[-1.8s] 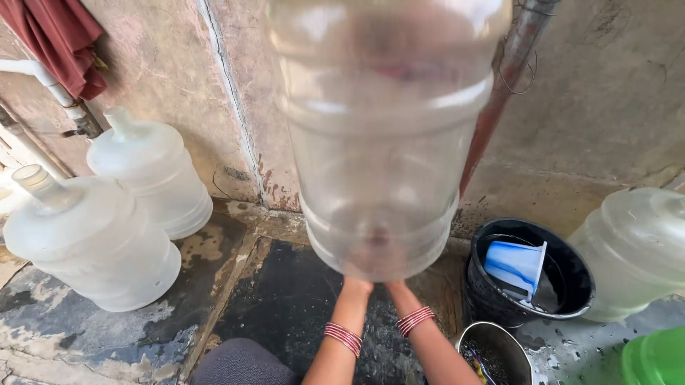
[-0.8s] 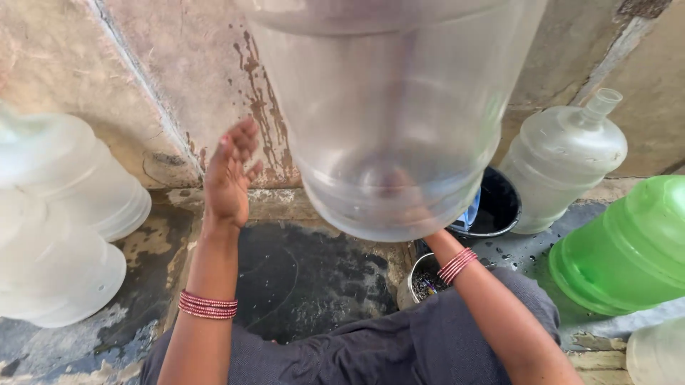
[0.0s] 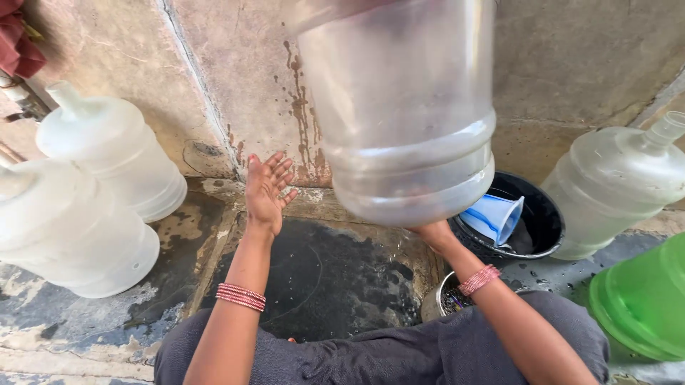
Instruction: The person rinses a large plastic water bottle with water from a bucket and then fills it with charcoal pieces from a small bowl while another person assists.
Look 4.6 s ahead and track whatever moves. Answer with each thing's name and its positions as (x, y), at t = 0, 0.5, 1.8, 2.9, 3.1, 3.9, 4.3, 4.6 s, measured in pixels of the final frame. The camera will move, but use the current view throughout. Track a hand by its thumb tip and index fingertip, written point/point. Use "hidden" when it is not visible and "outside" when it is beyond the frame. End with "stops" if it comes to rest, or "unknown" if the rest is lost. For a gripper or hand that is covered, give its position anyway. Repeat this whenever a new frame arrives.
large clear plastic water bottle: (405, 107) (382, 112) (376, 108) (366, 118) (312, 116) (331, 131) (377, 112) (326, 124)
left hand: (253, 161)/(282, 152) (273, 170)/(292, 151) (273, 170)/(299, 163) (265, 163)/(294, 150) (253, 172)/(288, 156) (252, 166)/(284, 145) (237, 161)/(271, 144) (255, 167)/(282, 145)
right hand: (400, 220)/(403, 198) (405, 228)/(410, 199) (400, 227)/(405, 205) (397, 230)/(398, 206) (397, 222)/(402, 202) (384, 237)/(387, 212) (373, 236)/(373, 215) (366, 241)/(372, 207)

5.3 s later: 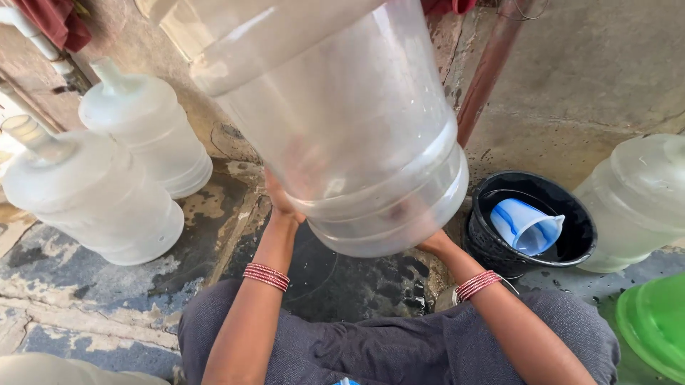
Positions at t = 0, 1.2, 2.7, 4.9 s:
large clear plastic water bottle: (337, 118) (412, 129) (404, 111) outside
left hand: (266, 155)/(302, 135) (323, 165)/(316, 135) (259, 154)/(286, 136) (300, 187)/(271, 151)
right hand: (390, 233)/(391, 199) (396, 216)/(392, 205) (405, 206)/(393, 204) outside

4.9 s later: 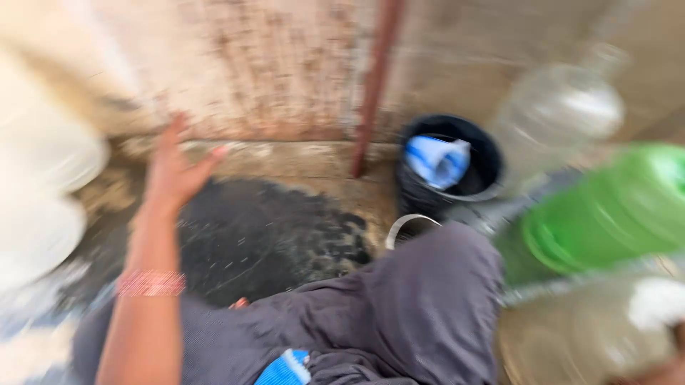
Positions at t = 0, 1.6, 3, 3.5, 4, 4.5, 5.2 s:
large clear plastic water bottle: (589, 332) hidden (616, 293) stops
large frosted white water bottle: (32, 235) (49, 165) (348, 179) (342, 177) (342, 175) (344, 176) (354, 177)
left hand: (222, 154)/(178, 114) (64, 127)/(44, 129) (350, 151)/(332, 138) (352, 151)/(334, 138) (353, 150)/(335, 137) (354, 154)/(336, 139) (366, 156)/(360, 116)

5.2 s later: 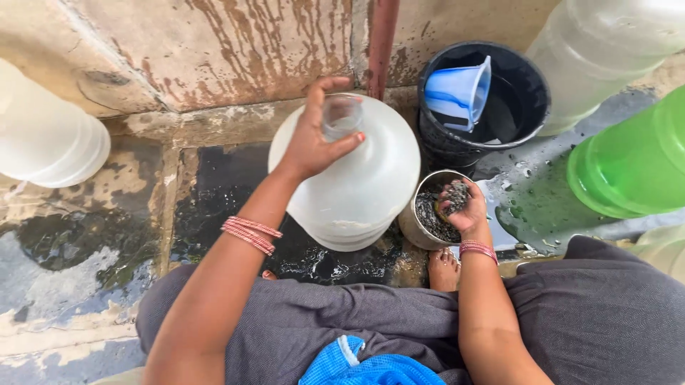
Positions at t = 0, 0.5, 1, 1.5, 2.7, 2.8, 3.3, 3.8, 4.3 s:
large frosted white water bottle: (346, 169) (338, 179) (335, 184) (330, 192) (324, 191) (324, 190) (326, 181) (328, 173) (341, 167)
handful of dark charcoal pieces: (455, 197) (455, 205) (460, 203) (398, 89) (335, 83) (331, 83) hidden hidden hidden
left hand: (359, 136)/(344, 88) (351, 139)/(342, 96) (352, 139)/(341, 100) (307, 93)/(343, 99) (313, 95)/(348, 97) (313, 94)/(348, 97) (306, 95)/(344, 98) (301, 99)/(337, 106) (303, 93)/(340, 102)
right hand: (462, 182)/(454, 185) (465, 192)/(458, 190) (473, 189)/(469, 184) (415, 64)/(404, 59) (338, 50)/(330, 66) (333, 51)/(326, 70) (464, 65)/(458, 75) (421, 213)/(418, 211) (410, 227)/(412, 225)

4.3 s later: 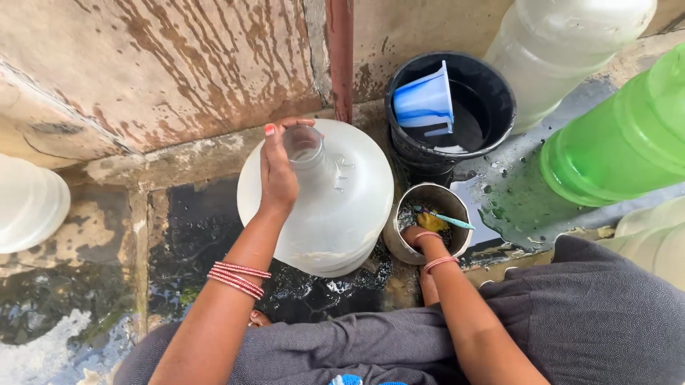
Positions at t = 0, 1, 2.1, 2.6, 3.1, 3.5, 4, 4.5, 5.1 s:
large frosted white water bottle: (318, 196) (323, 207) (305, 215) (298, 216) (295, 216) (293, 213) (289, 218) (284, 205) (265, 195)
purple and teal toothbrush: (452, 221) (452, 221) (452, 221) (452, 221) (452, 221) (452, 221) hidden hidden (449, 104)
handful of dark charcoal pieces: hidden (448, 214) (311, 106) (300, 107) (287, 118) hidden hidden hidden hidden
left hand: (266, 124)/(308, 126) (270, 124)/(313, 125) (280, 119)/(310, 129) (278, 121)/(316, 125) (273, 119)/(311, 117) (263, 127)/(305, 128) (252, 129)/(296, 130) (306, 144)/(276, 111) (283, 156)/(253, 119)
right hand: (398, 234)/(399, 231) (450, 196)/(445, 201) (316, 67)/(302, 70) (304, 68)/(294, 96) (291, 59)/(287, 96) (433, 96)/(421, 123) (438, 225)/(441, 212) (421, 226)/(424, 221) (468, 102)/(467, 95)

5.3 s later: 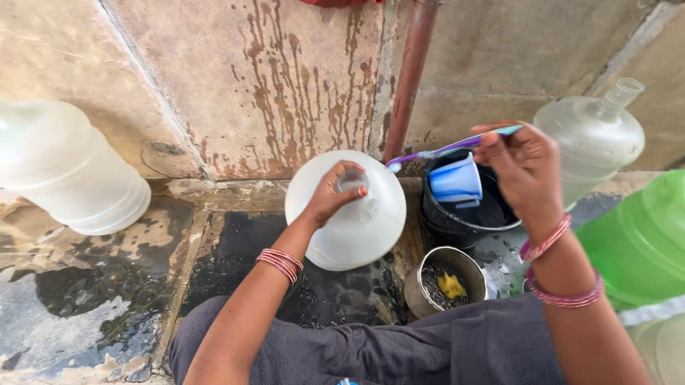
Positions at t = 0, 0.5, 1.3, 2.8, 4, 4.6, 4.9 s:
large frosted white water bottle: (346, 210) (363, 229) (359, 225) (354, 223) (358, 226) (357, 222) (361, 227)
purple and teal toothbrush: (455, 148) (376, 205) (382, 197) (369, 202) (374, 207) (376, 198) (380, 192)
left hand: (369, 195)/(362, 174) (395, 223)/(393, 197) (390, 217)/(385, 199) (360, 191)/(374, 190) (360, 194)/(372, 193) (377, 209)/(378, 187) (378, 204)/(378, 197)
right hand: (485, 137)/(476, 133) (378, 190)/(386, 194) (393, 182)/(389, 181) (380, 188)/(377, 188) (378, 195)/(376, 193) (379, 187)/(378, 187) (393, 183)/(376, 184)

